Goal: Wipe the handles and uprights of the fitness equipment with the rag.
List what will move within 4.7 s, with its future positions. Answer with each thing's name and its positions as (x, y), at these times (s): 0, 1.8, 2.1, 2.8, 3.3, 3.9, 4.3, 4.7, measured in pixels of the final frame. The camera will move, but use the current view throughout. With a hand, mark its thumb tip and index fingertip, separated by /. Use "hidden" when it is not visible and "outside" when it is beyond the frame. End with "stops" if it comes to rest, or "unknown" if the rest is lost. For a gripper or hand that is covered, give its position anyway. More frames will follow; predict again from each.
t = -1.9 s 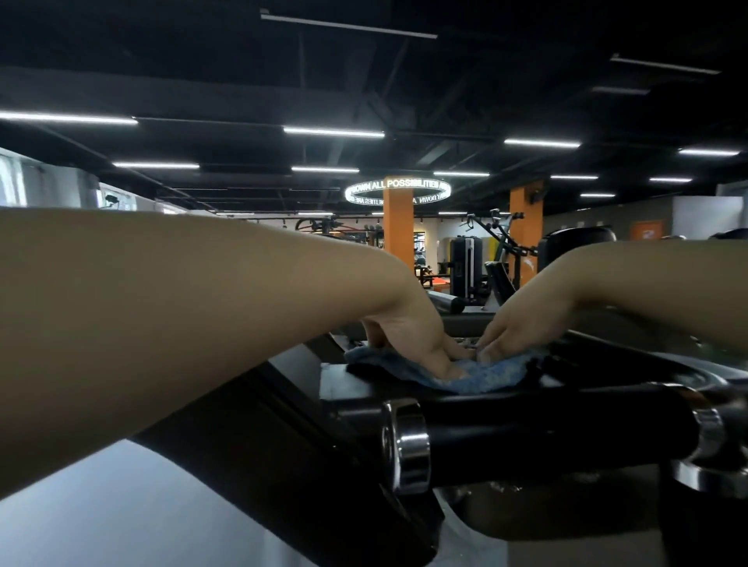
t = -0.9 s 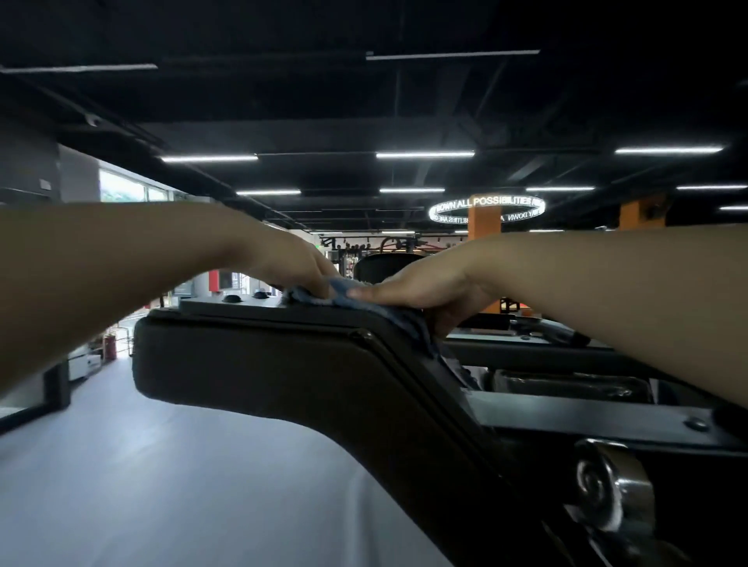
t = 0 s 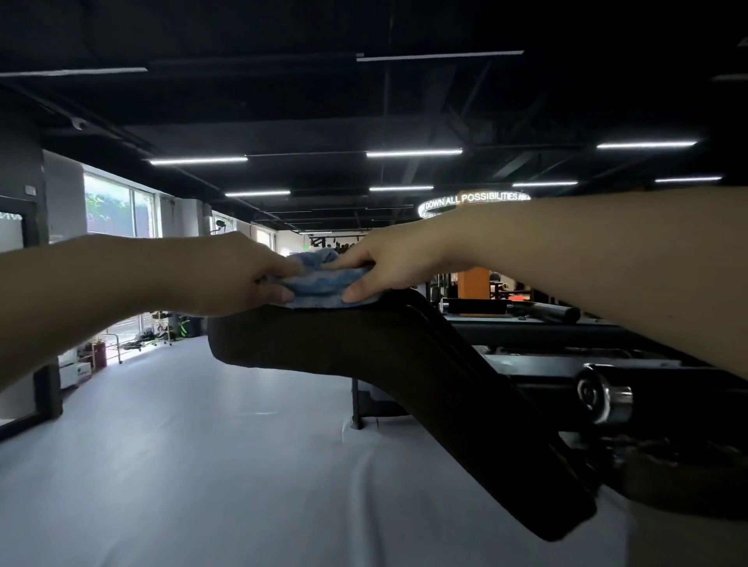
blue patterned rag: (319, 281) hidden (480, 326) (603, 350) (643, 348) (695, 337) outside outside

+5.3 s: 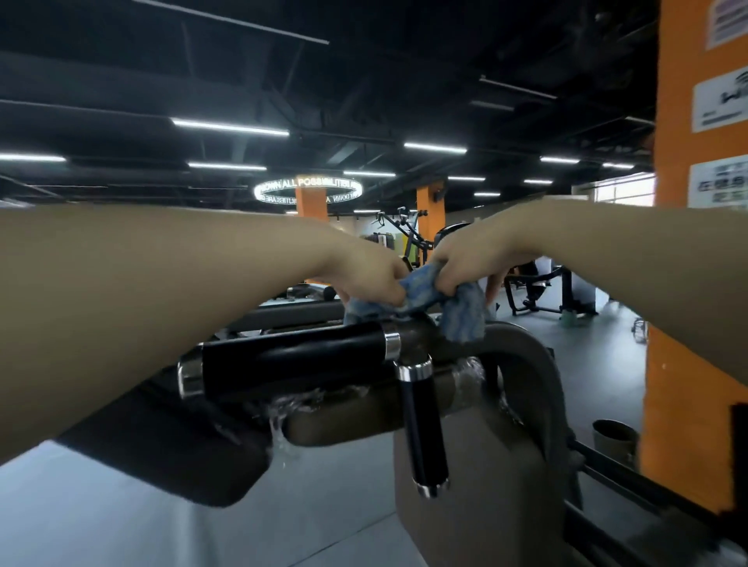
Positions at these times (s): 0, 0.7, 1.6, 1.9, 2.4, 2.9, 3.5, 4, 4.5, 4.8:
blue patterned rag: (428, 296) (560, 535) (569, 562) (482, 453) (387, 381) (387, 379) (399, 376) (412, 357) (423, 356) (418, 363)
left hand: (401, 299)/(399, 306) (499, 535)/(479, 517) outside/(476, 491) (456, 473)/(437, 446) (381, 427)/(352, 388) (379, 412)/(360, 382) (383, 418)/(373, 388) (380, 375)/(383, 362) (395, 378)/(385, 377) (394, 369)/(403, 367)
right hand: (443, 293)/(428, 294) (564, 545)/(526, 493) (583, 517)/(594, 512) (486, 392)/(481, 385) (396, 356)/(378, 315) (399, 350)/(383, 331) (401, 359)/(367, 320) (419, 370)/(429, 392) (434, 367)/(445, 395) (410, 365)/(405, 361)

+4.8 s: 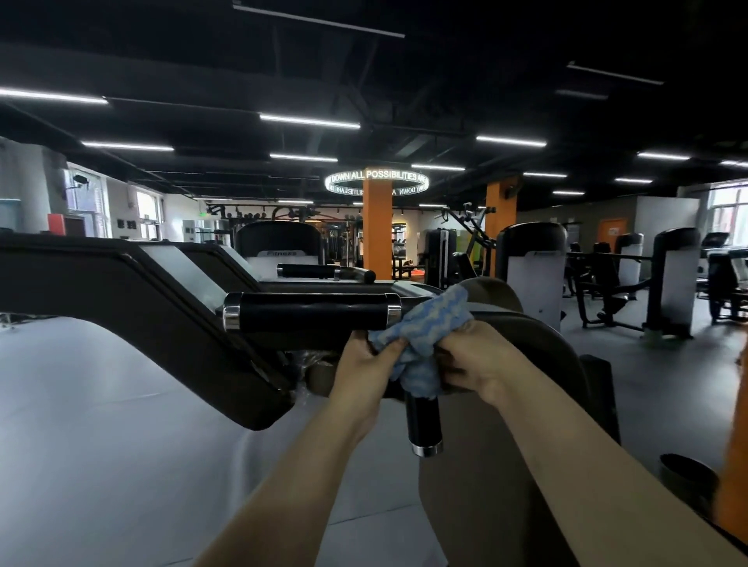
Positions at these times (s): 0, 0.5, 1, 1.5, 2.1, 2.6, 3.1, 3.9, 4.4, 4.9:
blue patterned rag: (423, 337) (461, 412) outside outside outside outside outside outside outside outside
left hand: (400, 339)/(409, 338) (453, 446)/(441, 416) outside outside outside outside outside outside outside outside
right hand: (415, 336)/(412, 334) (485, 420)/(491, 441) outside outside outside outside outside outside outside outside

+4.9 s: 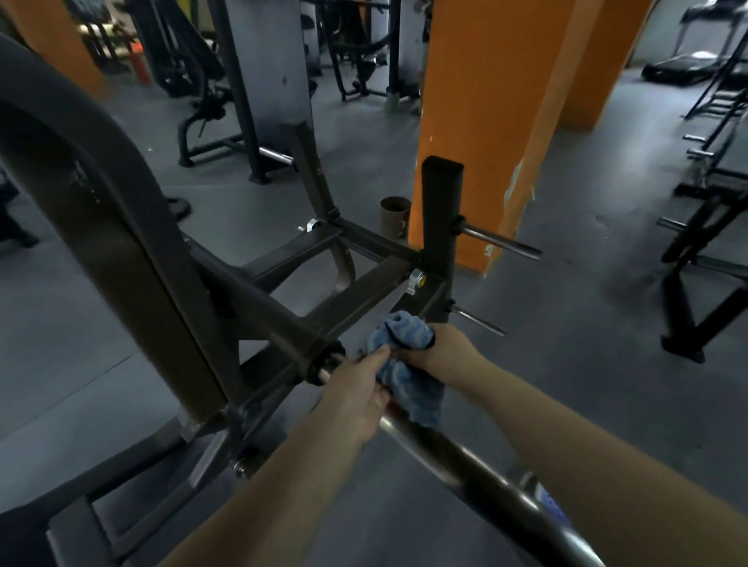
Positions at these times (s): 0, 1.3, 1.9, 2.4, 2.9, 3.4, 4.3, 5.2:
blue patterned rag: (404, 360) (528, 298) (420, 276) (415, 283) stops
left hand: (392, 346)/(401, 345) (522, 297)/(482, 290) (416, 278)/(412, 274) (410, 295)/(402, 297) (408, 283)/(414, 282) (404, 279)/(414, 279) (398, 278)/(411, 276) (411, 294)/(406, 292)
right hand: (390, 351)/(404, 347) (534, 290)/(536, 282) (427, 272)/(427, 272) (417, 286)/(426, 272) (414, 284)/(407, 273) (408, 285)/(414, 271) (410, 285)/(420, 268) (407, 277)/(416, 271)

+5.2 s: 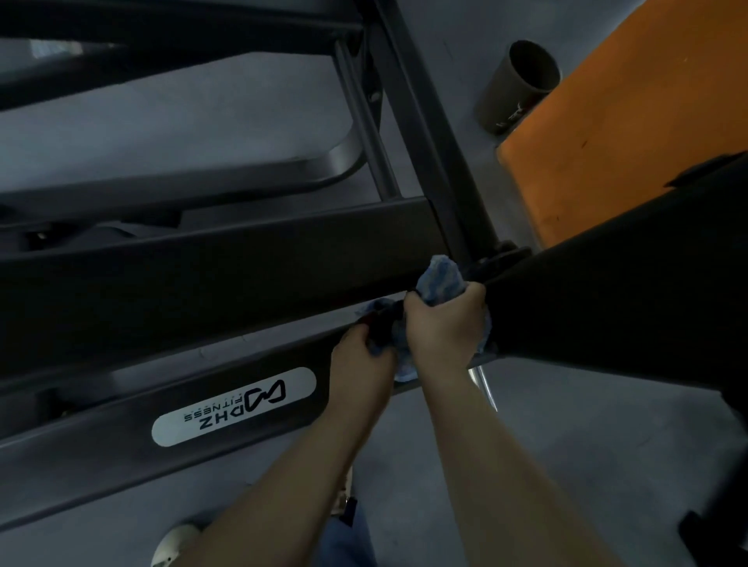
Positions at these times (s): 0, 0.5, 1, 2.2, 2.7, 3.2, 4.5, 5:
blue patterned rag: (427, 302) (434, 294) (430, 313) (431, 316) (412, 329) (370, 255) outside outside
left hand: (389, 342)/(386, 318) (425, 304)/(423, 313) (412, 338)/(422, 333) (392, 335)/(407, 337) (379, 348)/(399, 344) (327, 239)/(347, 219) outside outside
right hand: (415, 287)/(451, 283) (421, 283)/(435, 273) (409, 316)/(455, 281) unknown

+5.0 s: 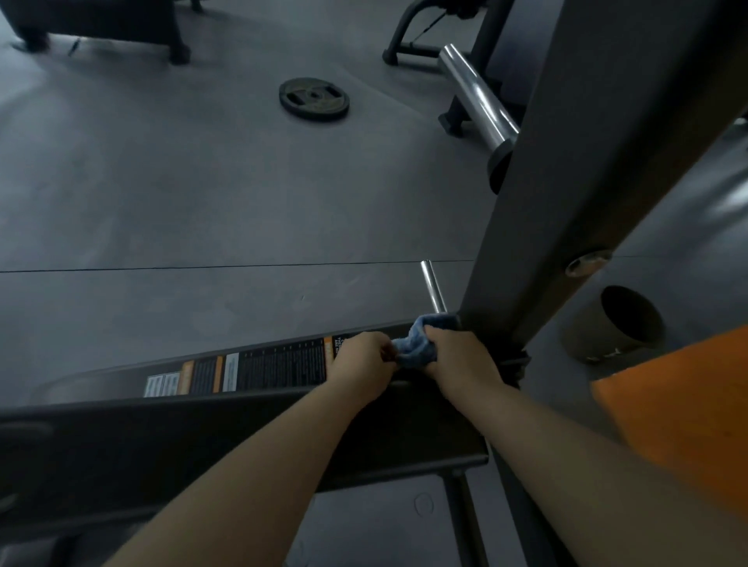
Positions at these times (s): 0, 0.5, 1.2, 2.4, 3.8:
blue patterned rag: (417, 341) (426, 341) (415, 334) (386, 325) (405, 343)
left hand: (397, 360)/(398, 354) (421, 338)/(400, 340) (422, 336)/(417, 348) (373, 313)/(382, 317) (390, 353)/(398, 343)
right hand: (417, 353)/(420, 331) (409, 366)/(431, 331) (398, 371)/(408, 348) (388, 371)/(394, 352) (422, 338)/(415, 337)

